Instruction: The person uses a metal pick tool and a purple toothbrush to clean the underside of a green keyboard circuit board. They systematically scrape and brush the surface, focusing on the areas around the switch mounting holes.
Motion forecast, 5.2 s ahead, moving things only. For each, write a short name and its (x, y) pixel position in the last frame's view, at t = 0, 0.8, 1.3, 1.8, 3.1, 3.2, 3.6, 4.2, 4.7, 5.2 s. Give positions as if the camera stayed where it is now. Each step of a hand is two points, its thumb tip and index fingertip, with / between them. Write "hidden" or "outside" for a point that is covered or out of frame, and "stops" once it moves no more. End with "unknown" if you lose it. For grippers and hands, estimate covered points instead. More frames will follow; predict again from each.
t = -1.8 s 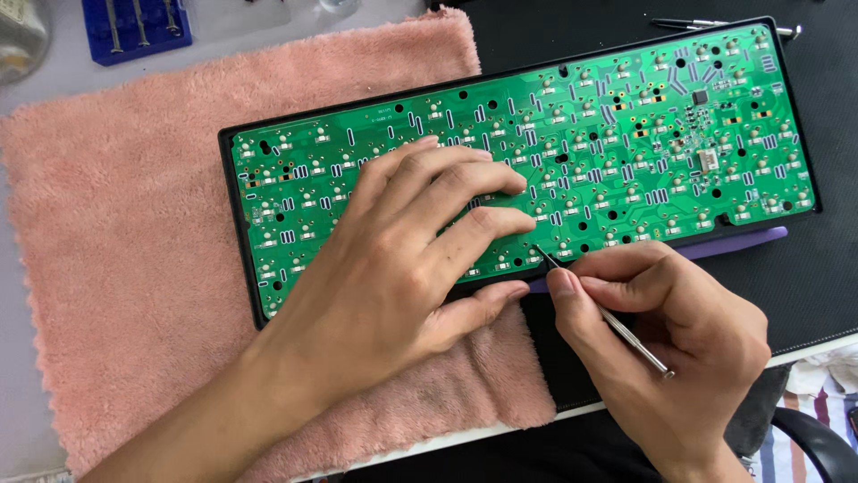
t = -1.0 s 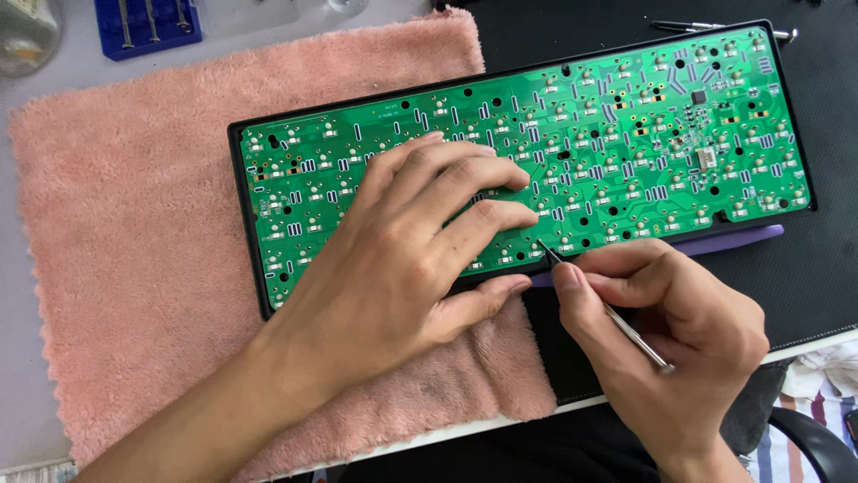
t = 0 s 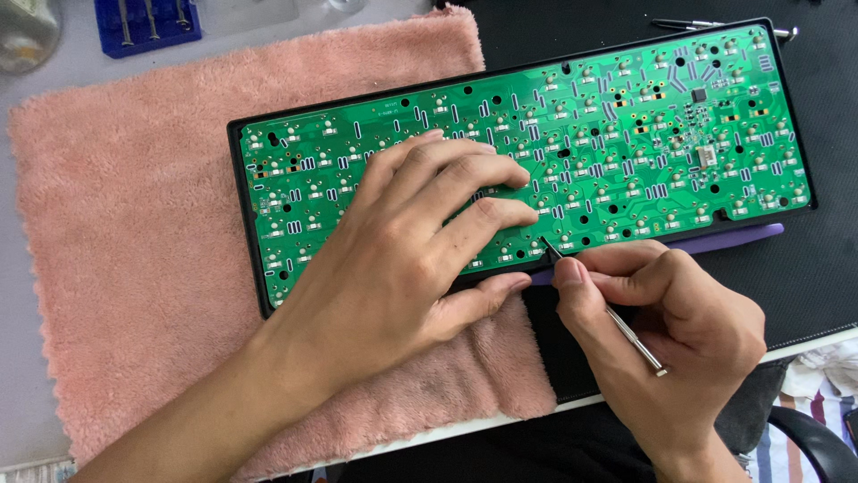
thin silver metal pick screwdriver: (606, 307) (603, 310) (604, 308) (634, 314) (602, 297) stops
left hand: (528, 284)/(528, 218) (525, 281)/(529, 220) (525, 284)/(528, 225) (534, 288)/(529, 227) (534, 274)/(525, 173) (536, 274)/(525, 174) (532, 274)/(530, 192) (531, 274)/(529, 192) (533, 274)/(531, 192) (536, 272)/(531, 202)
right hand: (569, 268)/(598, 309) (568, 257)/(590, 320) (575, 255)/(593, 322) (598, 259)/(644, 329) (556, 257)/(561, 270) (557, 255)/(562, 268) (555, 255)/(560, 268) (557, 255)/(562, 268) (556, 255)/(562, 268) (550, 262)/(555, 268)

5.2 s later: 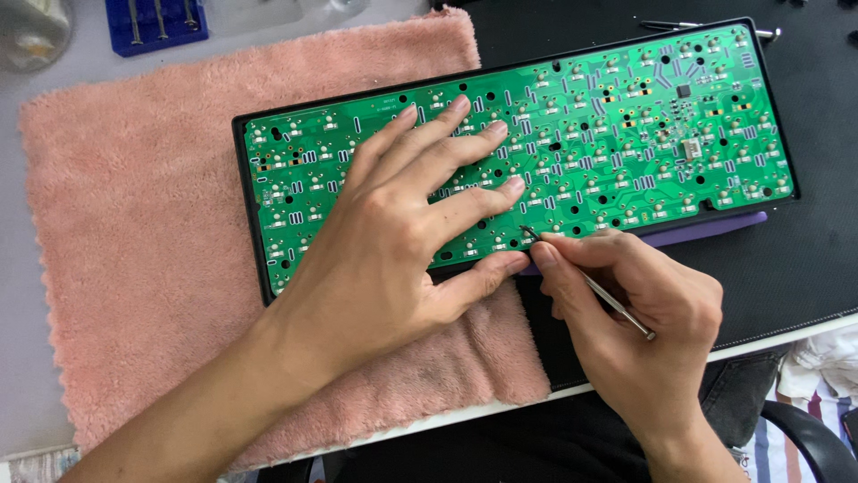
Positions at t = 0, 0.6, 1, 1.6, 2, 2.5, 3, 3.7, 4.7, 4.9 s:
thin silver metal pick screwdriver: (591, 282) (589, 282) (588, 283) (588, 283) (590, 282) (591, 281) (590, 281) (613, 284) (680, 187) (668, 179)
left hand: (526, 260)/(521, 193) (524, 260)/(524, 192) (525, 260)/(523, 193) (526, 263)/(523, 193) (525, 262)/(523, 195) (528, 258)/(524, 199) (527, 263)/(524, 197) (525, 267)/(520, 228) (524, 267)/(499, 217) (522, 265)/(502, 204)
right hand: (541, 252)/(546, 258) (543, 245)/(552, 265) (542, 247)/(550, 263) (541, 245)/(550, 261) (542, 247)/(546, 260) (536, 248)/(545, 261) (542, 243)/(546, 257) (556, 249)/(565, 236) (602, 166)/(627, 157) (592, 171)/(601, 174)

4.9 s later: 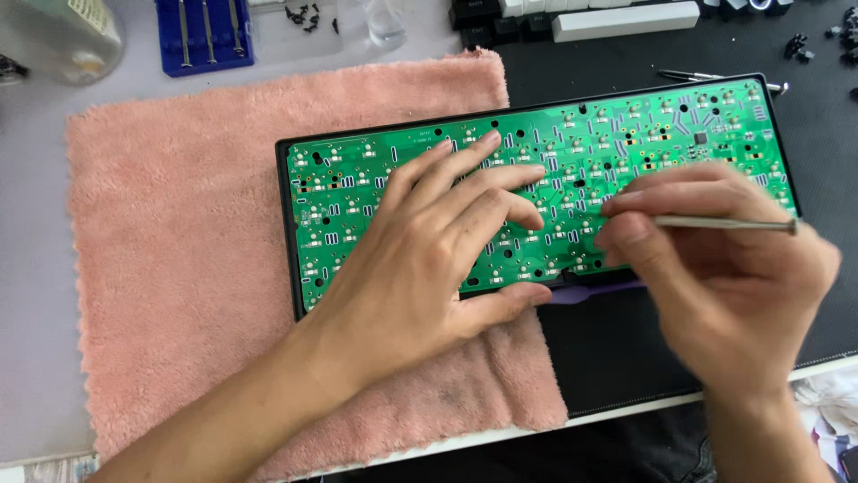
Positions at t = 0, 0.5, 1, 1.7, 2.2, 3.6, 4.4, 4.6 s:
thin silver metal pick screwdriver: (689, 221) (649, 248) (643, 247) (640, 247) (637, 244) (656, 249) (641, 251) (643, 249)
left hand: (547, 295)/(531, 236) (550, 295)/(539, 237) (551, 295)/(537, 244) (552, 295)/(538, 244) (554, 295)/(544, 251) (552, 290)/(546, 226) (550, 292)/(553, 255) (551, 294)/(553, 260)
right hand: (616, 209)/(625, 212) (616, 231)/(611, 251) (612, 236)/(601, 252) (600, 232)/(592, 251) (592, 233)/(594, 256) (610, 230)/(614, 260) (595, 235)/(601, 249) (599, 235)/(607, 258)

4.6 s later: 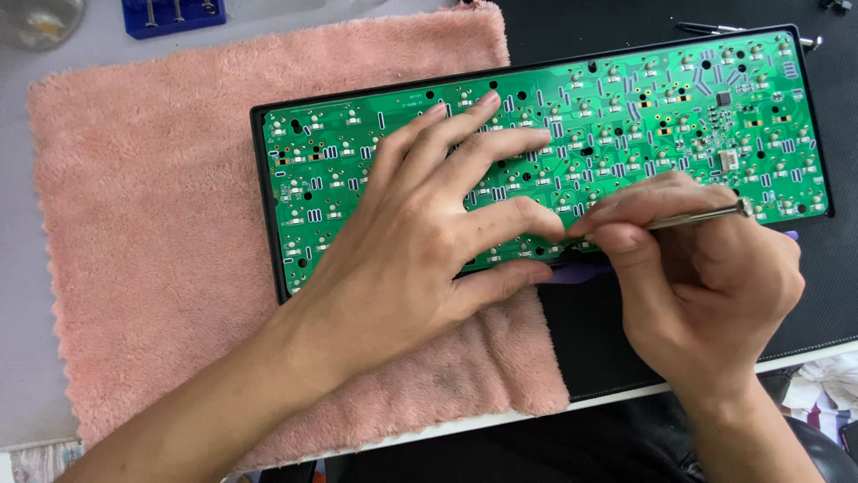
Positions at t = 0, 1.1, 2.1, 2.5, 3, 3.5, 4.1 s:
thin silver metal pick screwdriver: (654, 223) (652, 224) (646, 220) (667, 209) (693, 232) (661, 234) (659, 237)
left hand: (551, 273)/(554, 236) (551, 272)/(557, 228) (552, 274)/(551, 226) (551, 274)/(547, 222) (549, 276)/(530, 242) (548, 274)/(526, 236) (548, 275)/(531, 231)
right hand: (605, 208)/(614, 234) (602, 212)/(615, 235) (588, 207)/(600, 223) (628, 191)/(628, 212) (646, 207)/(657, 232) (608, 208)/(628, 231) (614, 215)/(605, 230)

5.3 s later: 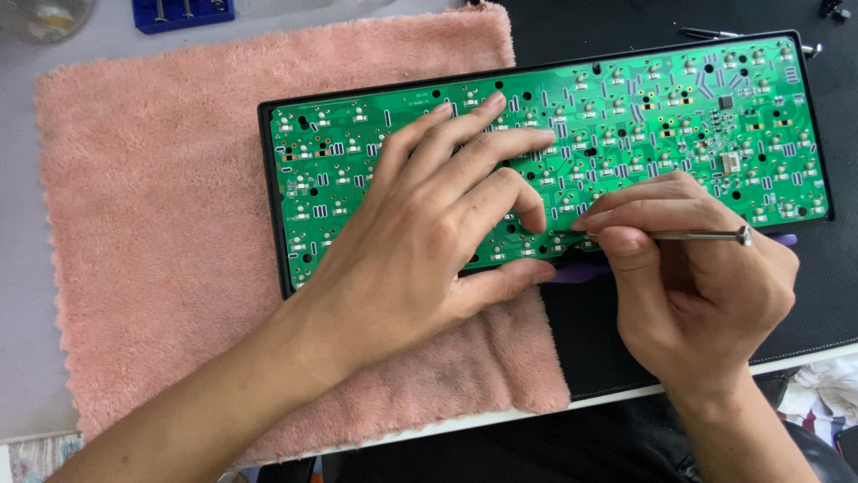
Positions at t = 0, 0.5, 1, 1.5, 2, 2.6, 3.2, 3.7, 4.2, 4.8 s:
thin silver metal pick screwdriver: (657, 235) (651, 241) (641, 232) (635, 251) (742, 235) (670, 244) (592, 255) (576, 214) (563, 218) (569, 212)
purple toothbrush: (598, 268) (598, 268) (598, 268) (598, 268) (598, 268) (598, 268) (684, 261) (686, 290) (626, 306) (588, 319)
left hand: (549, 271)/(533, 230) (548, 269)/(542, 225) (553, 270)/(541, 222) (558, 272)/(550, 223) (557, 277)/(562, 208) (555, 275)/(562, 208) (537, 211)/(526, 220) (511, 166)/(497, 189) (500, 168)/(488, 190) (502, 164)/(495, 186)
right hand: (614, 211)/(604, 234) (604, 219)/(599, 233) (589, 215)/(594, 234) (580, 233)/(577, 246) (693, 207)/(691, 213) (614, 271)/(617, 264) (660, 279)/(650, 271) (667, 272)/(665, 265) (605, 306)/(598, 286) (576, 320)/(562, 310)

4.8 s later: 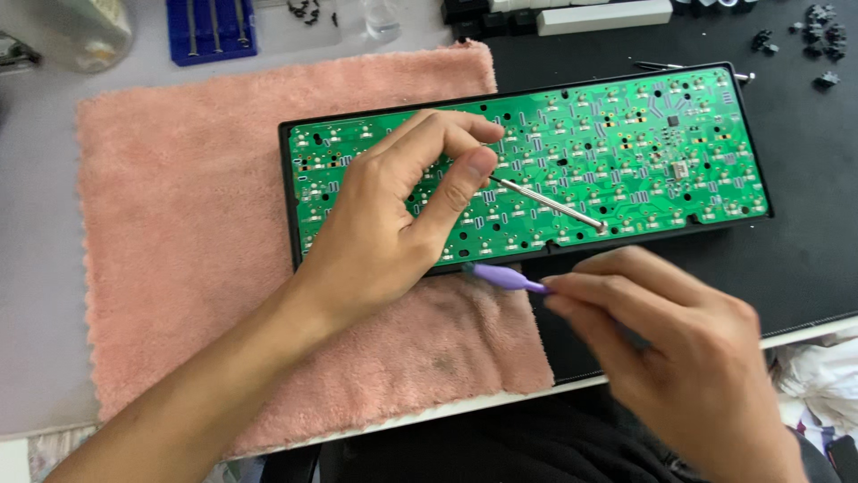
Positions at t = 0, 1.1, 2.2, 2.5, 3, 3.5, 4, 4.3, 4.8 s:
thin silver metal pick screwdriver: (542, 200) (628, 315) (582, 308) (578, 307) stops
purple toothbrush: (563, 294) (646, 252) stops
left hand: (487, 161)/(482, 182) (541, 275)/(533, 221) (530, 267)/(528, 216) stops
right hand: (555, 299)/(543, 292) (569, 289)/(601, 293) (552, 269)/(582, 312) (549, 267)/(593, 323) (551, 273)/(597, 330) (549, 274)/(582, 319) (544, 269)/(585, 323) stops

